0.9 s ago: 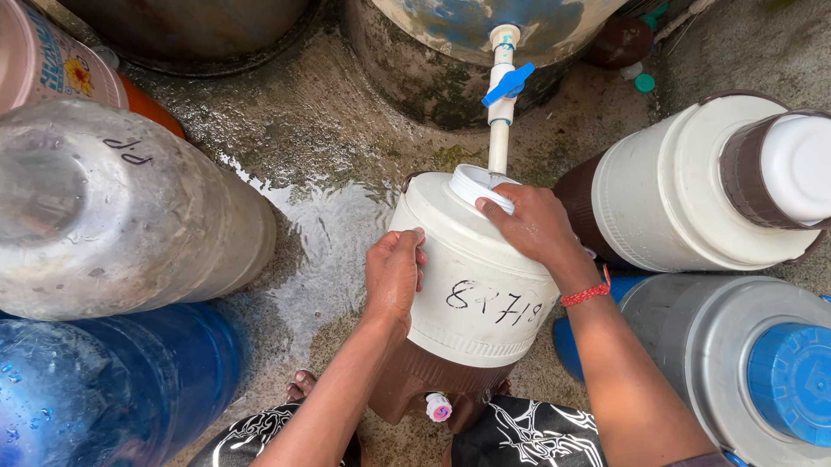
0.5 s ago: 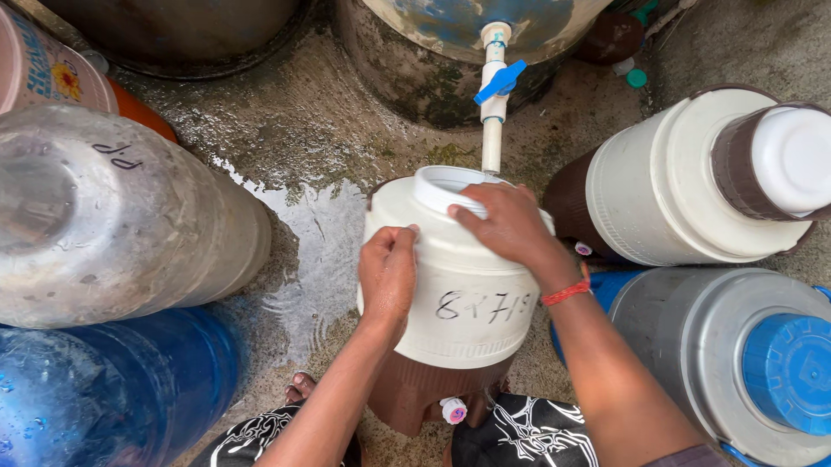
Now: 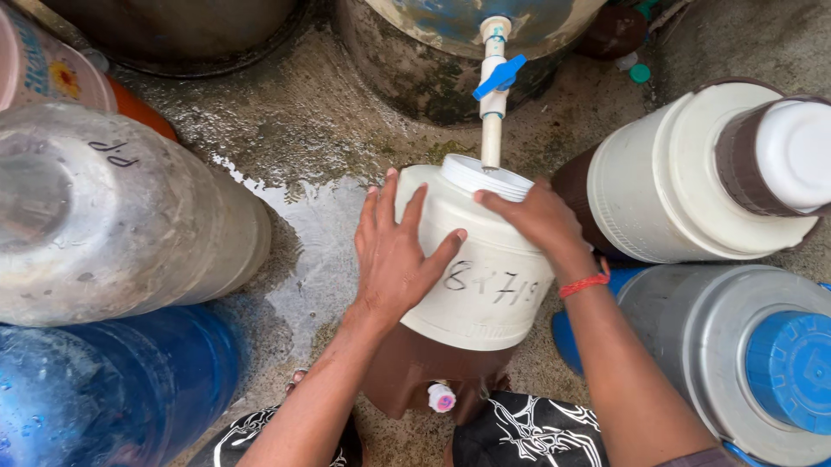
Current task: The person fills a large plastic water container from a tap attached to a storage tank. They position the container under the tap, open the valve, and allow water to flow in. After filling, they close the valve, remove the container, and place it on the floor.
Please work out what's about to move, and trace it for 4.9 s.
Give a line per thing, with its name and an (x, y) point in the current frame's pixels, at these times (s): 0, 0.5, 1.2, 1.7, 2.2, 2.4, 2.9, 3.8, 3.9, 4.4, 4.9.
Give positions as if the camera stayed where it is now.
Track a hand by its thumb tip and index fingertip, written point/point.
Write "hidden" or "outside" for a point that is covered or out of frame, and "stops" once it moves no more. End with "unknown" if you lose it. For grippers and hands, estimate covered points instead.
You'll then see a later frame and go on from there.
white and brown water jug with handwritten numbers: (454, 283) (457, 286) (443, 283) (440, 284) (432, 283) (454, 288) (436, 288) (462, 298) (457, 296) (463, 293) (452, 303)
left hand: (458, 238)/(417, 188) (489, 242)/(467, 205) (469, 243)/(442, 196) (472, 249)/(441, 201) (450, 239)/(422, 201) (480, 261)/(464, 218) (466, 249)/(427, 206) (499, 268)/(494, 237) (485, 255)/(476, 231) (485, 255)/(475, 230) (471, 241)/(436, 251)
right hand: (473, 200)/(522, 186) (485, 207)/(501, 201) (475, 282)/(501, 221) (467, 268)/(485, 206) (465, 263)/(474, 219) (499, 235)/(514, 237) (481, 232)/(490, 228) (519, 220)/(541, 257) (502, 226)/(528, 248) (511, 218)/(539, 249) (488, 233)/(514, 271)

